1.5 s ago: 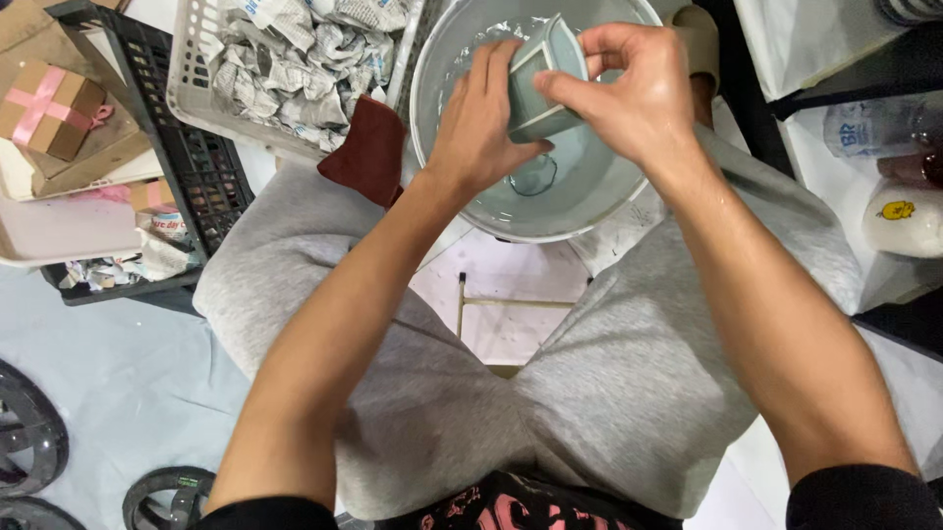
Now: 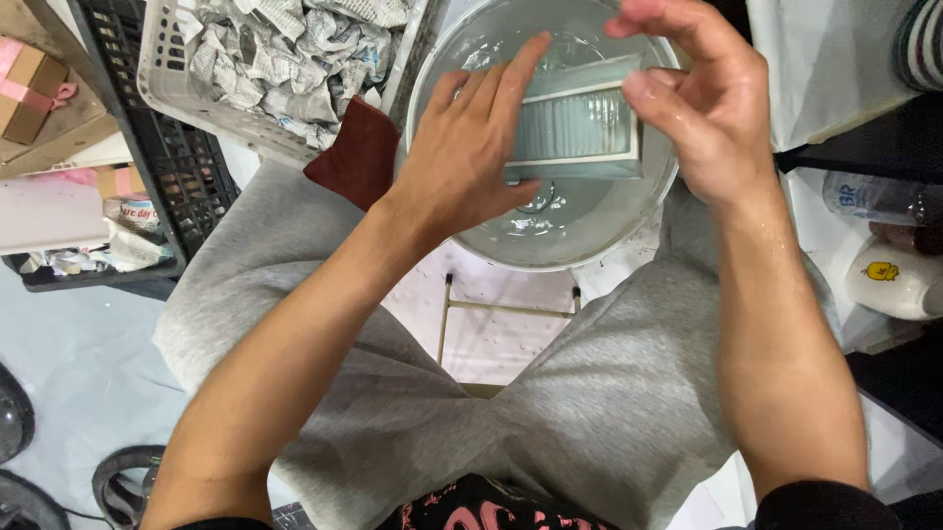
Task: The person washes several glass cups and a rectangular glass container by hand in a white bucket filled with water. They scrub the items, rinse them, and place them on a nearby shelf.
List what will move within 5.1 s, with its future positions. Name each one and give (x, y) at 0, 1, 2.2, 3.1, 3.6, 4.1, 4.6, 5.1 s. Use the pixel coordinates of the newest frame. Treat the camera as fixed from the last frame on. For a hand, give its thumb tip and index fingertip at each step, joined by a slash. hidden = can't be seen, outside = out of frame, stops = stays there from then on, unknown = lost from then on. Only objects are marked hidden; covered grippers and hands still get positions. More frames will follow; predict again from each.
pale green rectangular divided dish: (572, 121) (552, 132) (596, 102) (583, 105) (602, 146) (559, 120) (560, 121) (661, 97)
left hand: (536, 186)/(537, 30) (495, 178)/(495, 41) (450, 4)/(473, 34) (458, 29)/(527, 75) (441, 27)/(486, 50) (477, 37)/(484, 46) (545, 102)/(562, 81) (476, 14)/(512, 19)
right hand: (629, 81)/(635, 11) (548, 140)/(579, 98) (611, 104)/(628, 64) (646, 79)/(615, 67) (599, 147)/(618, 112) (572, 171)/(598, 152) (585, 130)/(616, 66) (682, 55)/(639, 84)

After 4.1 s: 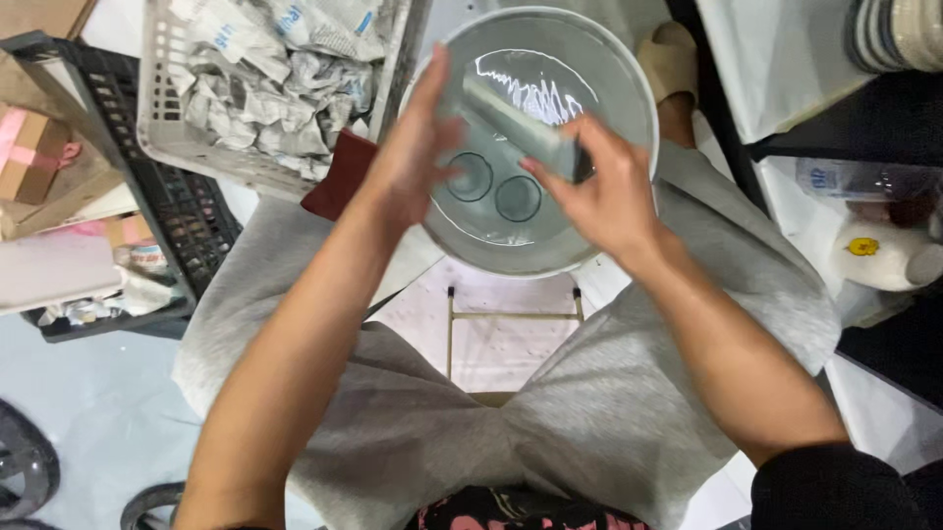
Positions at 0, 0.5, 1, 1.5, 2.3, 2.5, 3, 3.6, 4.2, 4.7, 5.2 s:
pale green rectangular divided dish: (520, 125) (515, 127) (607, 94) (537, 158) (560, 65) outside outside outside outside hidden hidden
left hand: (430, 57)/(443, 63) (499, 112)/(515, 90) (420, 39)/(460, 37) (468, 80)/(476, 83) (521, 104)/(537, 77) (586, 53)/(615, 27) outside outside outside (498, 161)/(495, 126) (472, 188)/(474, 157)
right hand: (539, 173)/(562, 152) (539, 133)/(563, 70) (621, 53)/(586, 84) (541, 166)/(555, 161) (666, 46)/(565, 38) (691, 58)/(611, 27) (522, 164)/(525, 134) (507, 196)/(509, 162) (577, 138)/(561, 115) (519, 187)/(504, 161) (521, 246)/(523, 241)

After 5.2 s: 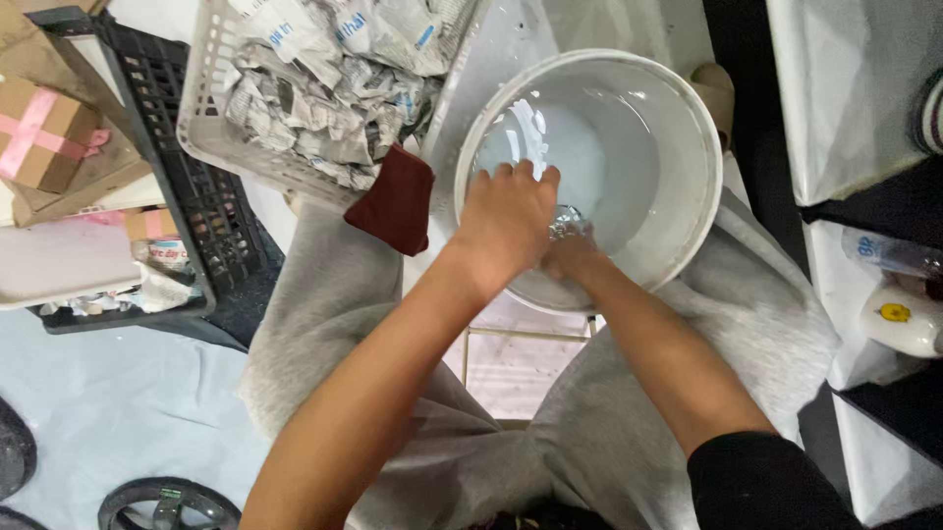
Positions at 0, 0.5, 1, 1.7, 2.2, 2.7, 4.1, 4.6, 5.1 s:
tall clear drinking glass: (576, 219) (571, 202) (598, 192) (603, 218) (568, 215) (570, 217) (556, 215) (553, 200) (553, 203)
left hand: (531, 218)/(539, 186) (529, 229)/(545, 199) (533, 229)/(558, 177) (584, 283)/(560, 216) (555, 283)/(526, 244) (554, 287)/(524, 228) (546, 260)/(540, 242) (549, 217)/(548, 222) (551, 203)/(528, 210)
right hand: (546, 264)/(546, 257) (566, 240)/(559, 239) (603, 244)/(571, 229) (617, 268)/(594, 262) (585, 232)/(584, 224) (577, 191)/(612, 147) (552, 200)/(574, 191) (568, 194)/(558, 209) (581, 182)/(558, 208)

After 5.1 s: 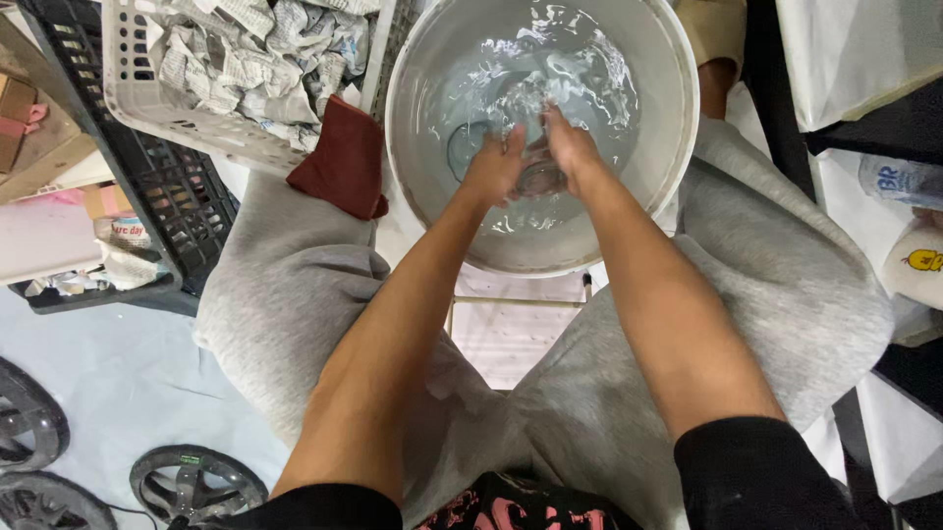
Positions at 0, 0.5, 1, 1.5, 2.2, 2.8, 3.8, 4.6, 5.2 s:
tall clear drinking glass: (528, 130) (519, 111) (513, 115) (521, 138) (543, 169) (537, 164) (540, 122) (524, 105) (531, 130)
left hand: (522, 127)/(506, 145) (542, 157)/(489, 124) (537, 154)/(494, 133) (530, 131)/(502, 126) (556, 170)/(531, 195) (552, 188)/(525, 188) (563, 163)/(520, 95) (529, 96)/(466, 70) (540, 160)/(549, 147)
right hand: (551, 99)/(536, 138) (535, 89)/(555, 124) (533, 90)/(538, 128) (522, 106)/(527, 142) (527, 128)/(581, 111) (526, 129)/(563, 128) (559, 104)/(551, 78) (564, 102)/(565, 126) (581, 96)/(572, 110)

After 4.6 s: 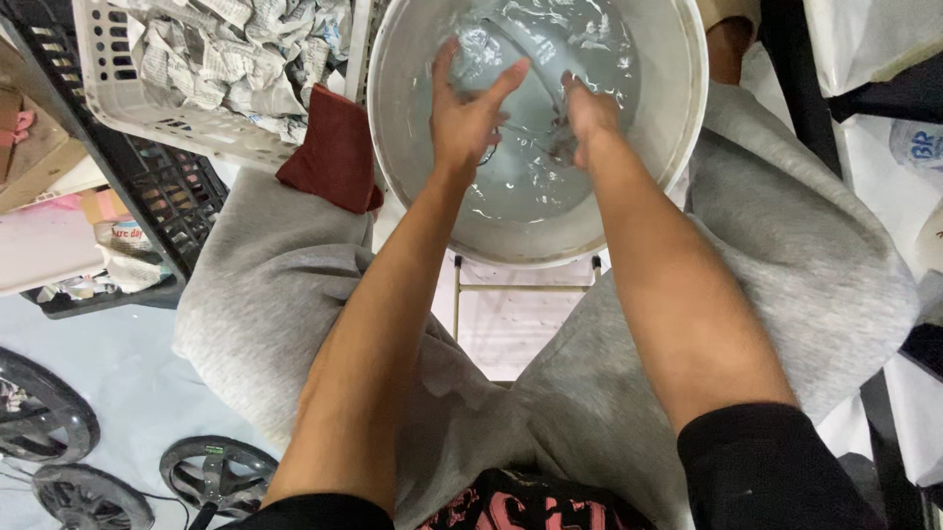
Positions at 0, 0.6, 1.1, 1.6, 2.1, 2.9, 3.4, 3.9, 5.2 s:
tall clear drinking glass: (523, 81) (532, 107) (520, 108) (515, 101) (552, 74) (580, 70) (653, 19) outside (573, 2)
left hand: (522, 70)/(457, 47) (541, 139)/(550, 124) (496, 56)/(471, 106) (483, 60)/(454, 80) (483, 53)/(486, 74) (492, 48)/(518, 66) outside/(593, 64) outside/(539, 56) (427, 35)/(473, 48)
right hand: (568, 75)/(572, 101) (585, 68)/(577, 83) (592, 58)/(567, 77) (564, 48)/(566, 66) (566, 79)/(610, 23) (549, 121)/(622, 7) (541, 80)/outside (509, 39)/outside (507, 3)/outside

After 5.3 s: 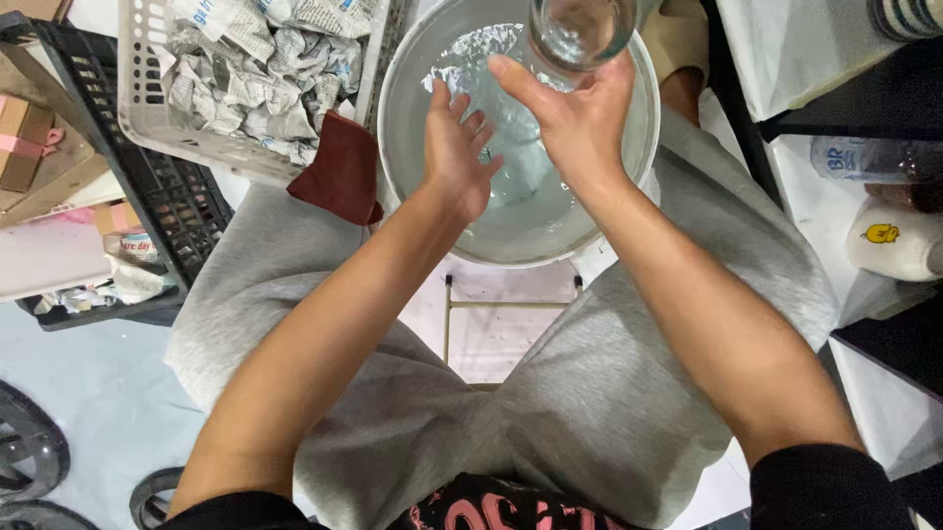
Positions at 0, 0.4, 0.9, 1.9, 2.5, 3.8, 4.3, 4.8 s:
tall clear drinking glass: (563, 59) (530, 76) (517, 73) (540, 75) (507, 64) outside hidden hidden
left hand: (433, 82)/(461, 96) (439, 88)/(448, 106) (444, 81)/(454, 111) (473, 77)/(505, 97) outside (586, 126)/(557, 21) (576, 150)/(571, 70) (521, 186)/(529, 123)
right hand: (500, 62)/(545, 16) (478, 98)/(523, 47) (468, 99)/(516, 43) (493, 111)/(551, 41) (519, 150)/(521, 63) outside unknown

